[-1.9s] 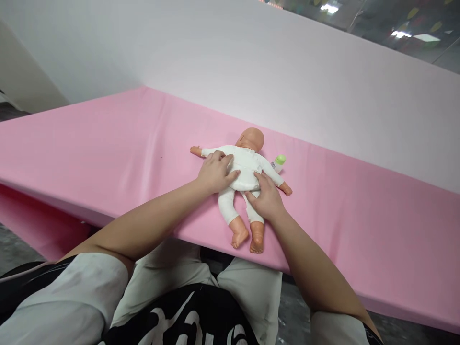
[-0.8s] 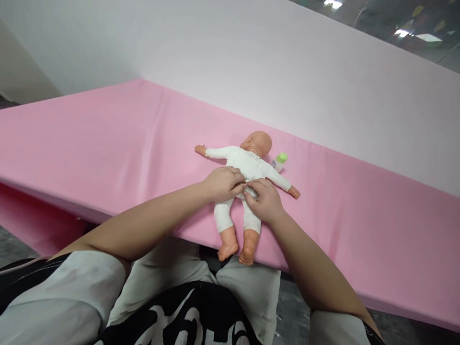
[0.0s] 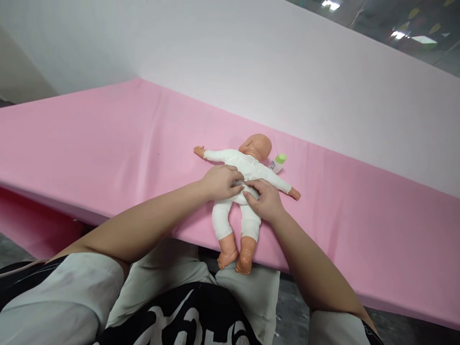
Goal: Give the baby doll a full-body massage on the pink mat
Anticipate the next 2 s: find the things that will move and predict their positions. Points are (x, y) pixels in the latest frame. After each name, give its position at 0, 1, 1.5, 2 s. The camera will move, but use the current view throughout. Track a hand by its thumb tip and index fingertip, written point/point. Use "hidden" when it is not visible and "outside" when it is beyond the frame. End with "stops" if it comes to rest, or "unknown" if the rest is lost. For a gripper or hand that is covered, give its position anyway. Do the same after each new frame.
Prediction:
left hand: (242, 187)/(243, 183) (246, 184)/(247, 178) (246, 184)/(250, 174) (244, 185)/(250, 170)
right hand: (245, 192)/(244, 184) (250, 187)/(248, 177) (248, 188)/(248, 173) (246, 189)/(249, 169)

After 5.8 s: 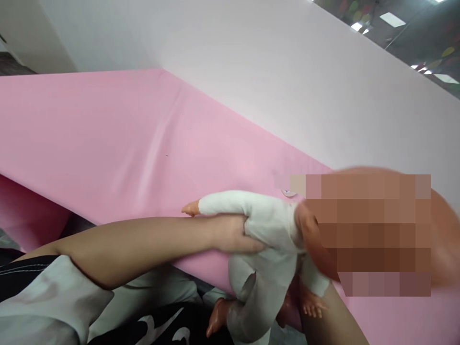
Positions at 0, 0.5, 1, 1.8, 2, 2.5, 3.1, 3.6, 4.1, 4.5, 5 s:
baby doll in white outfit: hidden (267, 215) (263, 206) (263, 205) (261, 202) (263, 197) (258, 199) (254, 198) (249, 195) stops

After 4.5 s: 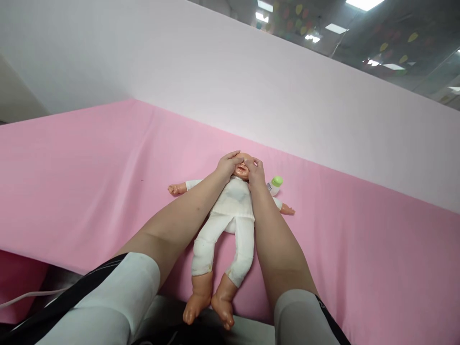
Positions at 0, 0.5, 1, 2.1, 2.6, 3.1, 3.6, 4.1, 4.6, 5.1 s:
right hand: (246, 159)/(251, 158) (251, 163)/(254, 157) (250, 160)/(253, 158) (254, 160)/(254, 159) (249, 163)/(254, 158) (254, 161)/(254, 159) (248, 162)/(254, 158) (255, 163)/(255, 158) (249, 161)/(255, 157) (254, 163)/(255, 158)

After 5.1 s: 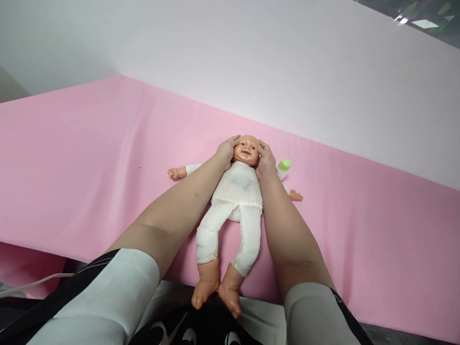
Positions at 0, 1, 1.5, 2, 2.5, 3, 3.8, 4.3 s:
left hand: (240, 140)/(241, 135) (241, 141)/(242, 135) (248, 141)/(246, 138) (241, 144)/(243, 145) (248, 160)/(245, 142) (243, 151)/(241, 141) (243, 153)/(241, 153) (245, 154)/(242, 152)
right hand: (258, 146)/(259, 140) (258, 144)/(258, 139) (253, 142)/(257, 140) (261, 149)/(261, 145) (244, 157)/(262, 146) (255, 153)/(260, 145) (251, 156)/(258, 151) unknown

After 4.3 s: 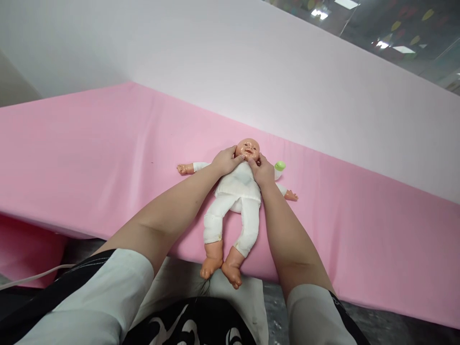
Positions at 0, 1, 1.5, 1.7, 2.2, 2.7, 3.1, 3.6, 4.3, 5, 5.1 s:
left hand: (245, 155)/(242, 154) (243, 154)/(242, 153) (242, 154)/(241, 154) (238, 149)/(241, 151) (245, 158)/(241, 153) (237, 149)/(240, 150) (246, 158)/(240, 150) (239, 149)/(240, 149) (239, 150)/(239, 148) (268, 148)/(268, 153) (276, 148)/(275, 158)

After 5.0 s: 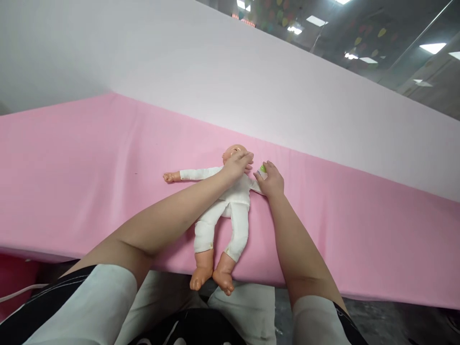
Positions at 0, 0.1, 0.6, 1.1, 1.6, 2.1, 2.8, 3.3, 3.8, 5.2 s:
left hand: (252, 152)/(253, 156) (260, 151)/(260, 161) (257, 151)/(260, 161) (230, 152)/(243, 157) (213, 139)/(236, 146) (229, 142)/(251, 153) (229, 147)/(251, 156) (212, 137)/(234, 144) (224, 145)/(245, 153) (230, 190)/(233, 182)
right hand: (256, 174)/(262, 163) (256, 175)/(262, 163) (257, 177)/(261, 163) (248, 174)/(247, 159) (210, 195)/(215, 166) (219, 185)/(228, 157) (212, 193)/(225, 159) (213, 192)/(218, 167) (219, 188)/(223, 163) (247, 185)/(242, 174)

